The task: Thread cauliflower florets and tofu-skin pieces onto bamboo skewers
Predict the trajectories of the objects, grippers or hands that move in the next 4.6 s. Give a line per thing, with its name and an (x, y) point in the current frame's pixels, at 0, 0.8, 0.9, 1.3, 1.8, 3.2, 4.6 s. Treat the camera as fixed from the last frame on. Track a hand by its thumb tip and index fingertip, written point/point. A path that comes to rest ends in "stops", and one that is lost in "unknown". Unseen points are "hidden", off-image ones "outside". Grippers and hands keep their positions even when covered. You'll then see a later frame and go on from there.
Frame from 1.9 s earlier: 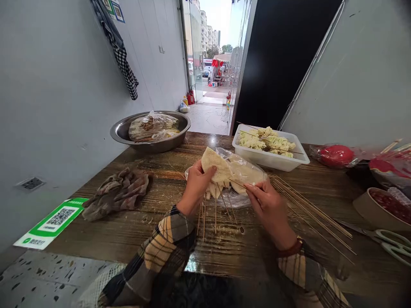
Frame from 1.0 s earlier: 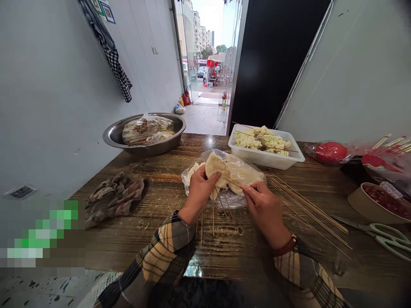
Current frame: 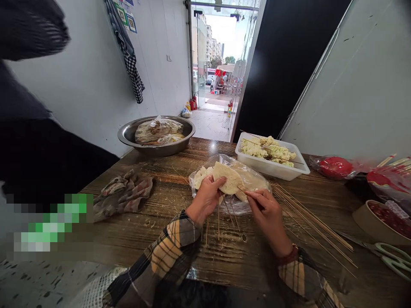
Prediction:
pale tofu-skin piece: (228, 179) (232, 181) (232, 181) (236, 184) (235, 183) (236, 186) (228, 179)
bamboo skewer: (245, 192) (245, 194) (247, 194) (251, 195) (250, 195) (246, 198) (238, 197)
right hand: (250, 198)/(243, 193) (249, 198)/(243, 193) (249, 198)/(243, 192) (251, 198)/(245, 192) (250, 197)/(245, 195) (247, 197)/(248, 199) (240, 203)/(234, 200)

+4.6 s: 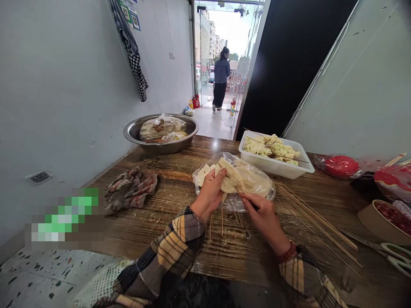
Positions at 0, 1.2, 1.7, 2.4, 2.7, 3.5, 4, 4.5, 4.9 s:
pale tofu-skin piece: (231, 176) (222, 178) (222, 178) (222, 172) stops
bamboo skewer: (242, 193) (227, 194) (227, 194) (230, 211) stops
left hand: (230, 169)/(230, 167) (201, 158)/(202, 159) (206, 159)/(207, 160) (230, 176)/(234, 175) (239, 194)/(241, 194) (239, 197)/(234, 193) stops
right hand: (243, 200)/(237, 197) (232, 188)/(230, 190) (230, 193)/(227, 189) (248, 175)/(242, 171) (249, 175)/(244, 171) (244, 174)/(245, 170) (243, 173)/(246, 171) (243, 166)/(245, 169) (240, 169)/(241, 167)

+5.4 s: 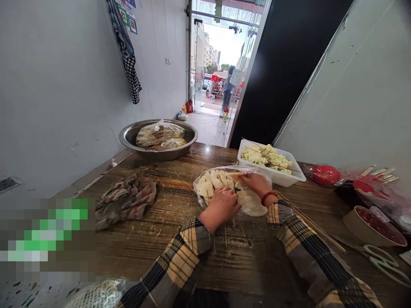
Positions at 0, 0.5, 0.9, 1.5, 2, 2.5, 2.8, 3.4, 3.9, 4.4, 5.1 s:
pale tofu-skin piece: (238, 177) (244, 178) (256, 184) (244, 179) (238, 185) (235, 181) (235, 180) (233, 184) (233, 185) (234, 185) (241, 187)
bamboo skewer: hidden hidden hidden hidden hidden hidden hidden (312, 230) (264, 239) (252, 234) (252, 230)
left hand: (240, 206)/(236, 203) (240, 203)/(238, 199) (238, 187)/(239, 192) (250, 195)/(248, 183) (236, 184)/(234, 174) (235, 180)/(232, 170) (235, 180)/(231, 170) (234, 183)/(228, 172) (236, 185)/(228, 172) (237, 185)/(230, 173) (244, 191)/(238, 177)
right hand: (240, 175)/(241, 179) (249, 173)/(246, 174) (262, 178)/(260, 177) (248, 186)/(246, 181) (268, 196)/(262, 191) (317, 208)/(310, 205) (304, 227)/(301, 224) (310, 234)/(309, 237) (264, 240)/(257, 234) (254, 241)/(248, 233) (254, 237)/(248, 228)

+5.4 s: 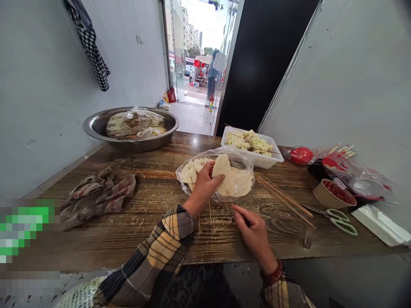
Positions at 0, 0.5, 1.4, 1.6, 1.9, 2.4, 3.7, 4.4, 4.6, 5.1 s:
pale tofu-skin piece: (223, 175) (222, 178) (229, 180) (229, 180) (228, 182) (229, 182) (228, 185) (226, 186) (226, 185) (225, 182)
left hand: (226, 176)/(221, 164) (223, 174)/(216, 166) (231, 180)/(226, 170) stops
right hand: (236, 214)/(231, 207) (238, 215)/(232, 207) (239, 212)/(234, 204) (239, 212)/(234, 206) (239, 212)/(234, 207) (239, 211)/(234, 205) (237, 209)/(233, 211) (236, 208)/(232, 212) (235, 206)/(232, 211) (233, 201)/(230, 205)

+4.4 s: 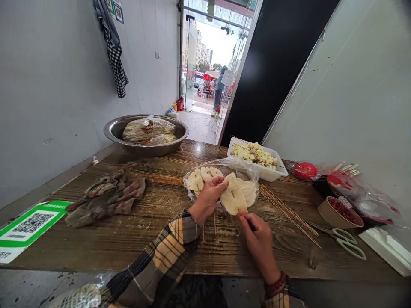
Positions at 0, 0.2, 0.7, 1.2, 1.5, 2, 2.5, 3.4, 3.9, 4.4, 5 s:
pale tofu-skin piece: (233, 195) (233, 194) (232, 191) (225, 186) (226, 187) (226, 185) (242, 184) (215, 179) (215, 177) (217, 172) (217, 172)
bamboo skewer: (241, 216) (240, 215) (240, 211) (232, 211) (234, 212) (233, 209) (251, 208) (223, 198) (223, 198) hidden hidden
left hand: (232, 183)/(230, 182) (232, 182)/(229, 181) (231, 180)/(230, 180) (226, 176)/(229, 175) (226, 176)/(230, 176) (226, 175)/(230, 175) (217, 168)/(217, 169) (200, 162)/(200, 163) (219, 170)/(220, 170) (228, 189)/(233, 189) (226, 186)/(231, 186)
right hand: (241, 218)/(237, 222) (241, 216)/(237, 221) (239, 210)/(235, 214) (235, 217)/(230, 214) (236, 218)/(230, 213) (233, 212)/(229, 209) (251, 210)/(246, 206) (222, 193)/(220, 188) (216, 194)/(212, 190) (238, 180)/(230, 176) (228, 185)/(228, 186)

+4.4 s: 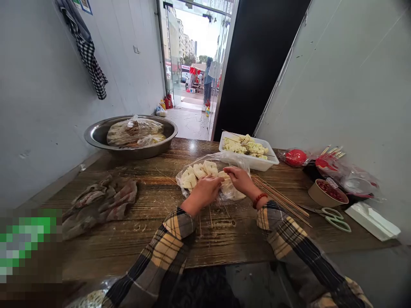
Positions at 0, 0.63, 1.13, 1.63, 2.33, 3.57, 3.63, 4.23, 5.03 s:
pale tofu-skin piece: hidden hidden (235, 181) (235, 181) (235, 181) (241, 182) (241, 182) (241, 182) (219, 174)
left hand: (221, 184)/(226, 183) (219, 181)/(224, 181) (221, 183)/(224, 183) (220, 182)/(224, 181) (228, 182)/(228, 183) (236, 187)/(235, 187) (237, 188)/(236, 188) (234, 181)/(234, 186) (217, 177)/(215, 169)
right hand: (230, 174)/(223, 171) (222, 180)/(222, 180) (258, 188)/(253, 185) (268, 197)/(267, 197) (270, 195)/(271, 197) (272, 192)/(269, 191) stops

